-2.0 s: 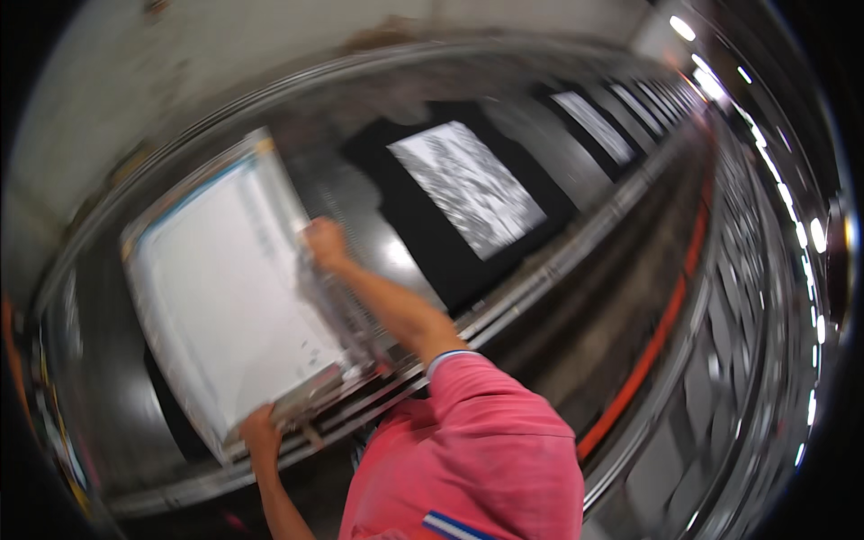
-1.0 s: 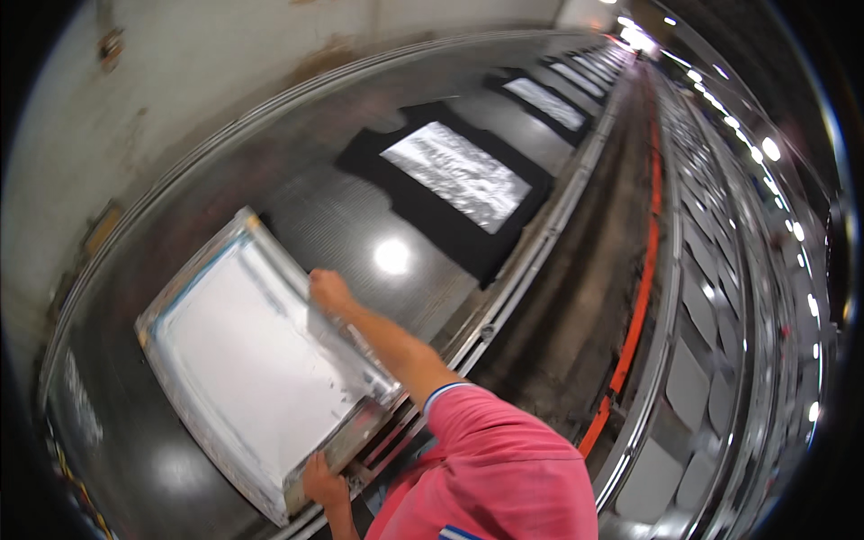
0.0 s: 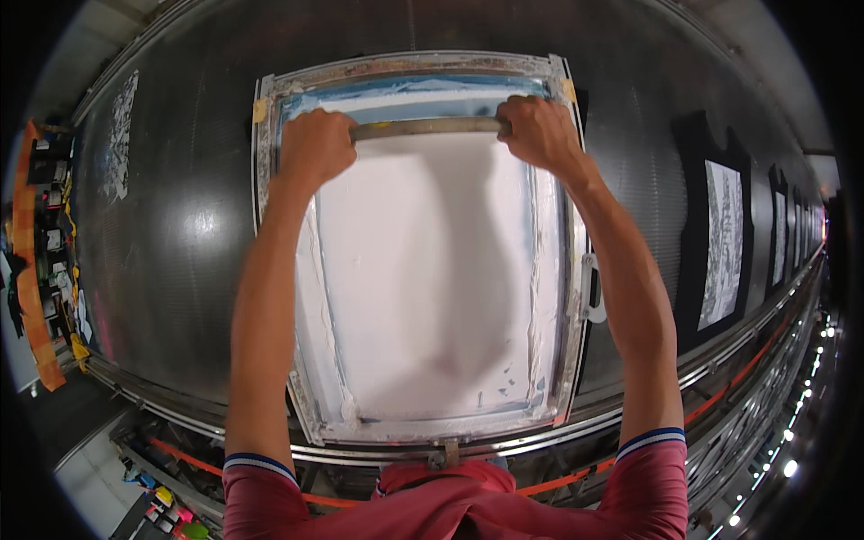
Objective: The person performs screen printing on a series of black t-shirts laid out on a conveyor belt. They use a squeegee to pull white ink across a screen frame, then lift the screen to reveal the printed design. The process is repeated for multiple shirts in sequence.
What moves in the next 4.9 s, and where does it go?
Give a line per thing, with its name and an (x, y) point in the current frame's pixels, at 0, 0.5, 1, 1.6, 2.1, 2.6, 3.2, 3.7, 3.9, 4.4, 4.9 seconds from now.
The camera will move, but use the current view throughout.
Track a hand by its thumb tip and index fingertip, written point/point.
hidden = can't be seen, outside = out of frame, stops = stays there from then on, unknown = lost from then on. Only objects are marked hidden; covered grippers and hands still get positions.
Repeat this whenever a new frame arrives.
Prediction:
metal screen printing frame: (425, 250) (425, 250) (425, 250) (425, 250) (425, 250) (425, 250) (425, 250) (421, 232) (420, 222) (420, 218) (421, 215)
wooden squeegee: (427, 128) (427, 332) (433, 359) (417, 83) (415, 176) (428, 384) (438, 409) (418, 351) (407, 335) (407, 301) (404, 233)
left hand: (341, 145)/(352, 130) (370, 342)/(380, 326) (380, 368)/(373, 354) (354, 97)/(354, 86) (351, 187)/(359, 173) (376, 385)/(382, 372) (416, 408)/(420, 397) (397, 354)/(397, 351) (381, 337)/(383, 334) (381, 301)/(383, 298) (378, 232)/(389, 224)
right hand: (513, 129)/(509, 125) (487, 329)/(484, 329) (485, 366)/(489, 358) (481, 91)/(475, 81) (479, 177)/(475, 175) (481, 378)/(481, 375) (488, 414)/(488, 408) (555, 260)/(575, 244) (558, 237)/(560, 224) stops

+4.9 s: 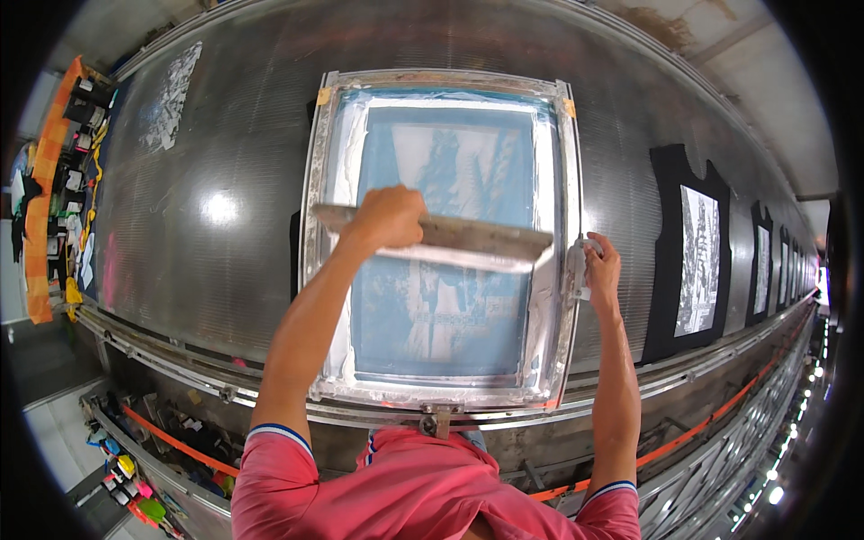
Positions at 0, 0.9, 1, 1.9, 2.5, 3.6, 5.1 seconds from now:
metal screen printing frame: (443, 236) (434, 200) (429, 184) (505, 161) (262, 98) hidden hidden
wooden squeegee: (432, 234) (413, 192) (406, 232) (357, 221) (55, 207) hidden hidden
left hand: (404, 229)/(416, 223) (401, 197)/(408, 193) (389, 239)/(398, 225) (349, 253)/(326, 225) (25, 245)/(35, 221) unknown
right hand: (587, 248)/(587, 237) (575, 185)/(575, 178) (574, 163)/(573, 159) (671, 196)/(668, 188) (582, 88)/(577, 77) unknown

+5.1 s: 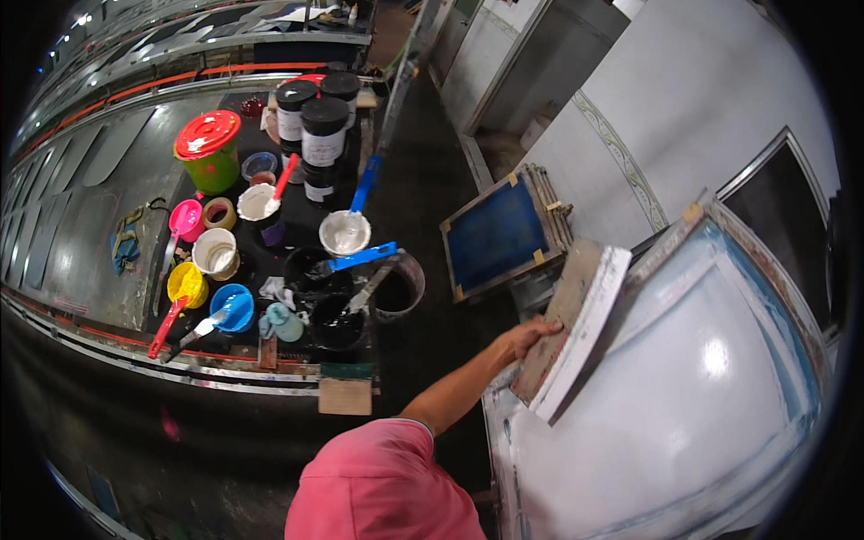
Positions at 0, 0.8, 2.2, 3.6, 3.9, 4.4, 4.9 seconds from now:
metal screen printing frame: (682, 405) (570, 214) (440, 116) (377, 32) (300, 47) (233, 40) (182, 43)
wooden squeegee: (570, 328) (424, 215) (345, 166) (289, 133) (243, 176) (191, 171) (146, 165)
left hand: (558, 325)/(569, 327) (411, 219)/(422, 215) (335, 171)/(344, 170) (283, 138)/(289, 131) (239, 185)/(238, 180) (188, 180)/(187, 175) (144, 172)/(144, 168)
right hand: outside (676, 347)/(665, 328) (536, 130)/(533, 117) (490, 32)/(475, 26) (422, 12)/(399, 10) outside outside

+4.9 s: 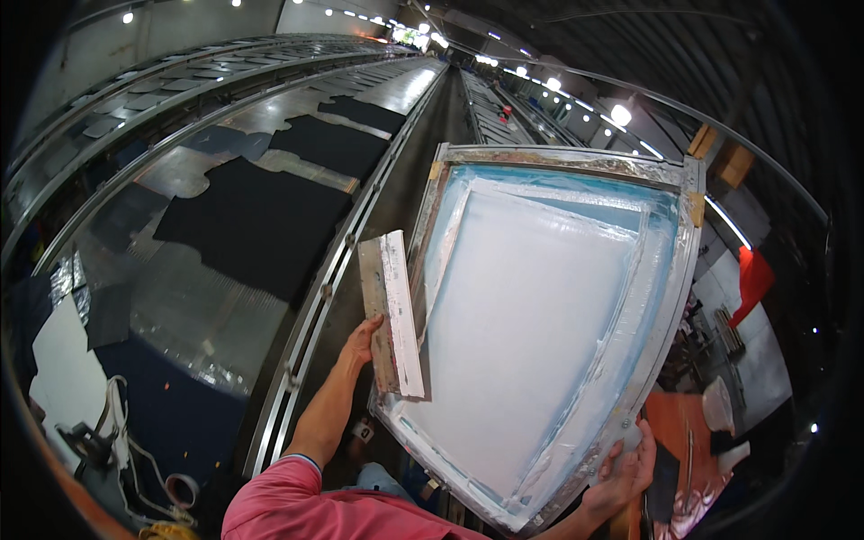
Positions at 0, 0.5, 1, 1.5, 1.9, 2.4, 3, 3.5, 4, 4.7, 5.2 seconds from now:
metal screen printing frame: (533, 324) (524, 222) (521, 211) (455, 155) (401, 115) (333, 116) (323, 130) (325, 131) (327, 133) (321, 134) (308, 120)
wooden squeegee: (391, 316) (402, 248) (445, 198) (406, 145) (364, 112) (288, 161) (284, 189) (283, 171) (288, 142) (347, 165) (289, 116)
left hand: (379, 315)/(392, 313) (392, 246)/(402, 249) (435, 194)/(442, 201) (401, 142)/(407, 145) (356, 113)/(361, 113) (284, 169)/(284, 162) (286, 193)/(282, 193) (287, 171)/(285, 176) (295, 152)/(294, 153) (343, 171)/(342, 172) (284, 125)/(282, 123)
right hand: (640, 448)/(645, 420) (640, 307)/(640, 299) (612, 284)/(619, 285) (545, 191)/(543, 193) (496, 111)/(496, 110) (365, 65)/(365, 63) (342, 78)/(341, 78) (342, 80)/(342, 80) (350, 86)/(351, 85) (339, 81)/(337, 80) (310, 95)/(308, 93)

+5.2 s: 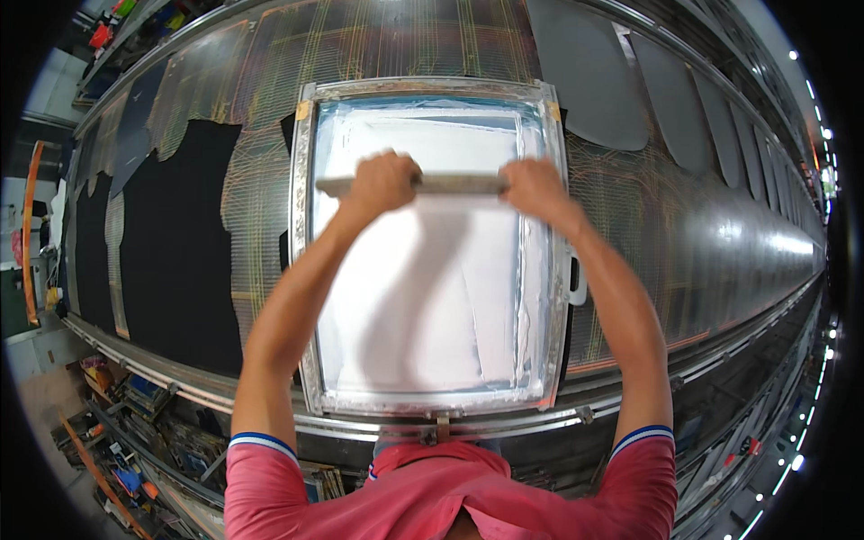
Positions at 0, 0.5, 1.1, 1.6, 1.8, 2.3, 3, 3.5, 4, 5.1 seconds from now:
metal screen printing frame: (432, 246) (432, 246) (432, 246) (432, 246) (432, 246) (432, 246) (432, 246) (467, 258) (436, 214) (425, 204)
wooden squeegee: (432, 184) (438, 164) (439, 364) (438, 317) (437, 222) (432, 105) (432, 326) (448, 386) (438, 389) (438, 347)
left hand: (406, 187)/(409, 179) (367, 166)/(380, 157) (372, 361)/(379, 351) (364, 313)/(362, 306) (367, 225)/(365, 216) (369, 108)/(374, 102) (362, 329)/(378, 313) (427, 392)/(431, 377) (421, 397)/(422, 391) (418, 348)/(415, 343)
right hand: (509, 196)/(510, 190) (506, 170)/(502, 159) (513, 354)/(500, 348) (507, 327)/(507, 314) (505, 234)/(506, 220) (502, 109)/(495, 100) (508, 321)/(498, 316) (593, 272)/(613, 245) (598, 191)/(595, 181) (599, 177)/(593, 175)

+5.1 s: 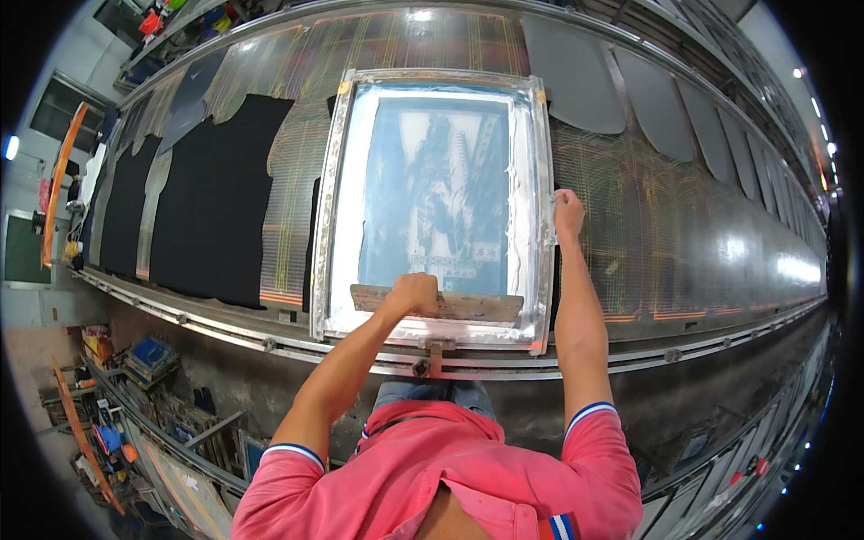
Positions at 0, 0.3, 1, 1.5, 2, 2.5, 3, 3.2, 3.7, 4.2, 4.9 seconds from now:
metal screen printing frame: (435, 202) (451, 217) (470, 216) (479, 243) (536, 239) (453, 211) (413, 214) (420, 223) (431, 233) (437, 253) (437, 253)
wooden squeegee: (437, 305) (440, 260) (475, 196) (472, 358) (518, 331) (437, 305) (390, 308) (400, 313) (423, 294) (454, 172) (436, 273)
left hand: (423, 303)/(421, 302) (423, 250)/(424, 250) (459, 197)/(466, 194) (468, 369)/(472, 350) (512, 336)/(515, 326) (428, 308)/(431, 300) (374, 314)/(382, 303) (388, 318)/(393, 309) (410, 296)/(415, 293) (411, 175)/(410, 166) (379, 277)/(390, 266)
right hand: (561, 189)/(558, 188) (567, 213)/(566, 214) (580, 217)/(579, 216) (584, 219)/(582, 217) (633, 204)/(629, 205) (546, 183)/(547, 181) (489, 198)/(492, 197) (497, 202)/(500, 201) (526, 214)/(532, 212) (501, 182)/(504, 178) (494, 276)/(490, 275)

